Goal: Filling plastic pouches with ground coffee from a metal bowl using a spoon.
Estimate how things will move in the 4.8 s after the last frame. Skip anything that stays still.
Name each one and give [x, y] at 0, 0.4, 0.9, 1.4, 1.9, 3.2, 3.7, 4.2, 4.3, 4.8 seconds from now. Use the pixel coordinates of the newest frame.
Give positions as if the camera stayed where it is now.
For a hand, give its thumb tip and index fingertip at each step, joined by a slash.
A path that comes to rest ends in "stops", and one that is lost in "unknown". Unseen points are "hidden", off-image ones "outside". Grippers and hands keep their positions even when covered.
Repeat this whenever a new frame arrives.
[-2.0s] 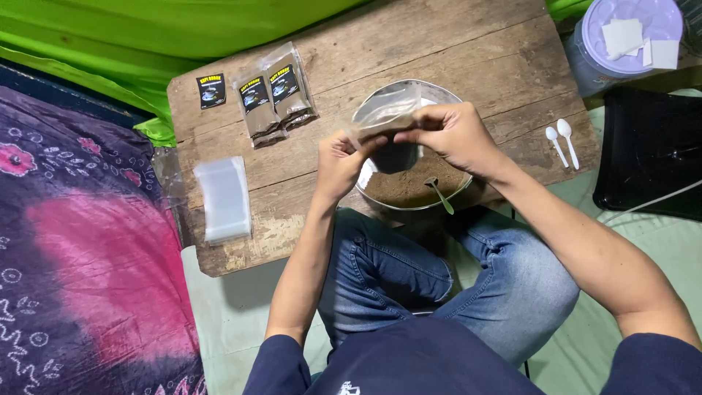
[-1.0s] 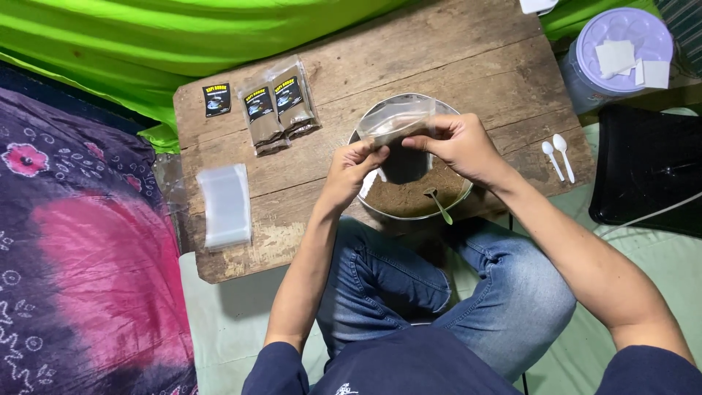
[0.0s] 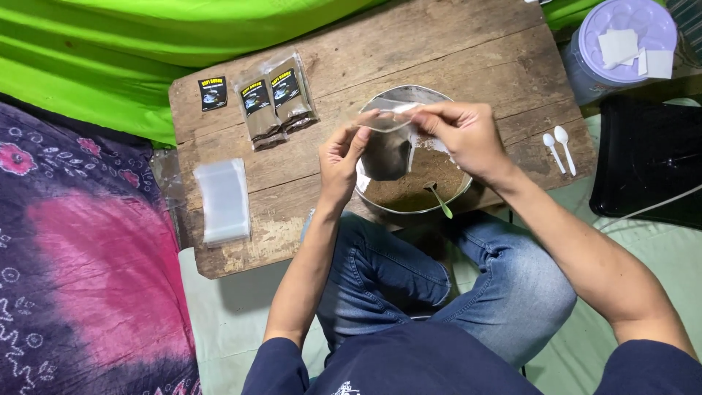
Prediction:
clear labeled pouch of ground coffee: [386, 143] [395, 123] [392, 141] [393, 140] [384, 112] [397, 103] [400, 163] [396, 156] [391, 167] [397, 169]
left hand: [369, 129]/[376, 113] [412, 163]/[391, 119] [396, 145]/[370, 103] [394, 145]/[376, 105] [401, 157]/[381, 120] [395, 158]/[384, 125] [399, 158]/[374, 104] [404, 157]/[379, 91] [388, 171]/[378, 98] [401, 170]/[369, 94]
right hand: [413, 115]/[407, 110] [429, 100]/[423, 92] [396, 147]/[390, 101] [403, 151]/[391, 113] [399, 144]/[391, 134] [405, 155]/[402, 137] [400, 162]/[388, 120] [407, 166]/[397, 98] [403, 173]/[397, 102] [405, 165]/[387, 131]

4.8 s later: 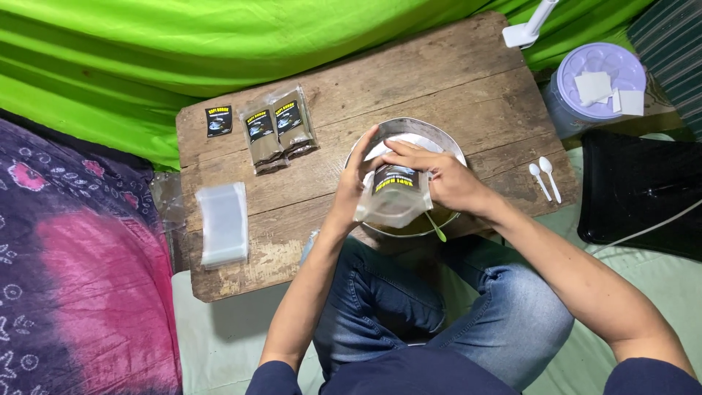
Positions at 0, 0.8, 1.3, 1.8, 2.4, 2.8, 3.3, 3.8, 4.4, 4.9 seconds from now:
clear labeled pouch of ground coffee: [395, 193] [396, 167] [395, 158] [395, 159] [394, 158] [397, 160] [398, 160] [394, 156] [395, 155] [394, 145]
left hand: [399, 194]/[371, 126] [400, 182]/[376, 124] [399, 185]/[386, 130] [402, 181]/[384, 133] [401, 179]/[390, 134] [402, 174]/[396, 158] [396, 174]/[393, 163] [389, 162]/[393, 161] [395, 171]/[376, 137] [405, 180]/[381, 134]
right hand: [403, 190]/[386, 159] [414, 183]/[398, 163] [408, 175]/[400, 169] [400, 190]/[399, 140] [402, 181]/[397, 140] [410, 166]/[404, 161] [409, 159]/[405, 155] [417, 142]/[414, 133] [394, 182]/[399, 181] [397, 192]/[398, 183]

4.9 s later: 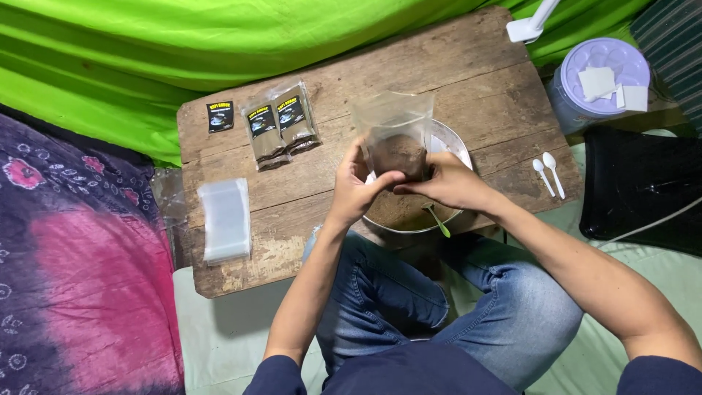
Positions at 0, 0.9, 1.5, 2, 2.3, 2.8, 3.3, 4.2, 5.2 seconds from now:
clear labeled pouch of ground coffee: [396, 140] [387, 135] [396, 150] [411, 148] [410, 135] [407, 171] [405, 174] [412, 171] [393, 163]
left hand: [408, 176]/[383, 129] [410, 183]/[393, 154] [402, 192]/[393, 153] [394, 191]/[394, 144] [390, 189]/[389, 144] [398, 188]/[396, 134] [405, 185]/[403, 165] [400, 183]/[406, 158] [400, 178]/[395, 170]
right hand: [399, 189]/[400, 179] [414, 192]/[405, 180] [402, 194]/[413, 175] [409, 192]/[419, 157] [411, 186]/[414, 159] [412, 183]/[401, 157] [405, 188]/[405, 141] [407, 177]/[403, 157] [397, 198]/[398, 137]

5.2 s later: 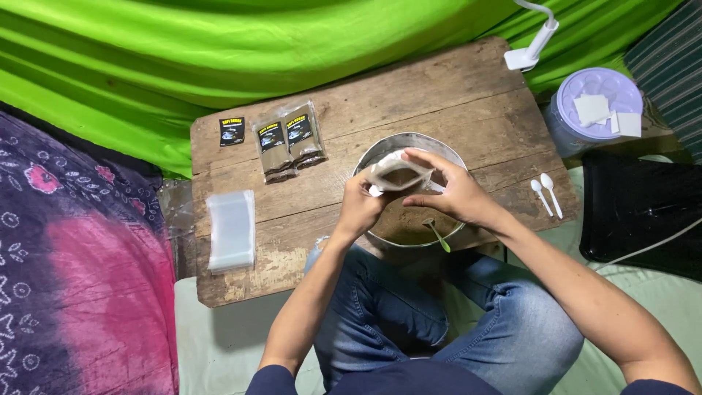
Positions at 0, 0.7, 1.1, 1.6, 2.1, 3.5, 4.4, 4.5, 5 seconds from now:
clear labeled pouch of ground coffee: [399, 174] [400, 152] [401, 159] [403, 168] [404, 175] [416, 174] [411, 158] [413, 160] [412, 167]
left hand: [406, 189]/[401, 181] [393, 190]/[391, 158] [397, 184]/[394, 175] [395, 183]/[390, 179] [406, 184]/[399, 167] [404, 179]/[407, 180] [429, 196]/[387, 132] [435, 195]/[390, 136] [392, 199]/[400, 137]
right hand: [402, 208]/[404, 150] [411, 185]/[408, 175] [410, 182]/[406, 171] [415, 185]/[412, 180] [419, 185]/[421, 174] [421, 175]/[424, 170] [441, 163]/[439, 130] [465, 158]/[453, 119] [476, 136]/[443, 130]

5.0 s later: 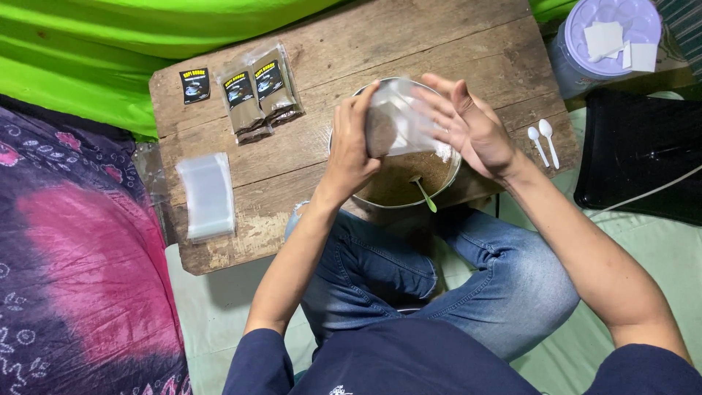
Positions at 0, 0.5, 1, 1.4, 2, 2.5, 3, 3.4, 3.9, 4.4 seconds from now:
clear labeled pouch of ground coffee: [393, 118] [369, 125] [359, 119] [346, 123] [361, 122] [370, 103] [408, 89] [415, 119] [395, 140] [401, 139]
left hand: [373, 155]/[376, 84] [371, 160]/[384, 74] [368, 168]/[358, 71] [337, 162]/[339, 67] [354, 181]/[350, 69] [405, 153]/[345, 87] [390, 148]/[386, 116] [402, 160]/[393, 131] [396, 155]/[399, 130] [381, 157]/[388, 103]
right hand: [461, 78]/[426, 73] [392, 171]/[401, 166] [391, 194]/[400, 185] [406, 182]/[415, 178] [388, 201]/[399, 197] [396, 156]/[389, 124] [410, 154]/[411, 129] [402, 165]/[403, 135] [399, 163]/[399, 100] [402, 163]/[403, 99]

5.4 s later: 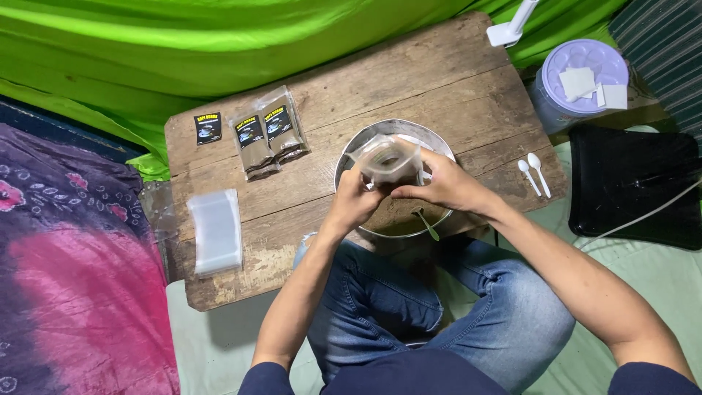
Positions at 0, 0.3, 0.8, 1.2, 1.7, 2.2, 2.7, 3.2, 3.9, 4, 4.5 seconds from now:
clear labeled pouch of ground coffee: [389, 163] [379, 153] [398, 178] [392, 170] [395, 168] [401, 165] [385, 133] [392, 134] [389, 158] [383, 171] [395, 171]
left hand: [396, 186]/[392, 158] [393, 180]/[379, 152] [404, 208]/[390, 141] [396, 187]/[382, 132] [390, 189]/[378, 132] [390, 187]/[388, 143] [398, 192]/[382, 155] [394, 188]/[385, 170] [391, 194]/[385, 170] [389, 187]/[386, 167] [380, 185]/[384, 162]
right hand: [396, 196]/[390, 141] [400, 179]/[392, 158] [393, 206]/[387, 159] [395, 205]/[389, 150] [398, 187]/[391, 152] [396, 197]/[391, 153] [399, 181]/[409, 169] [398, 190]/[407, 174] [395, 188]/[392, 177] [401, 186]/[389, 159] [401, 181]/[392, 167]

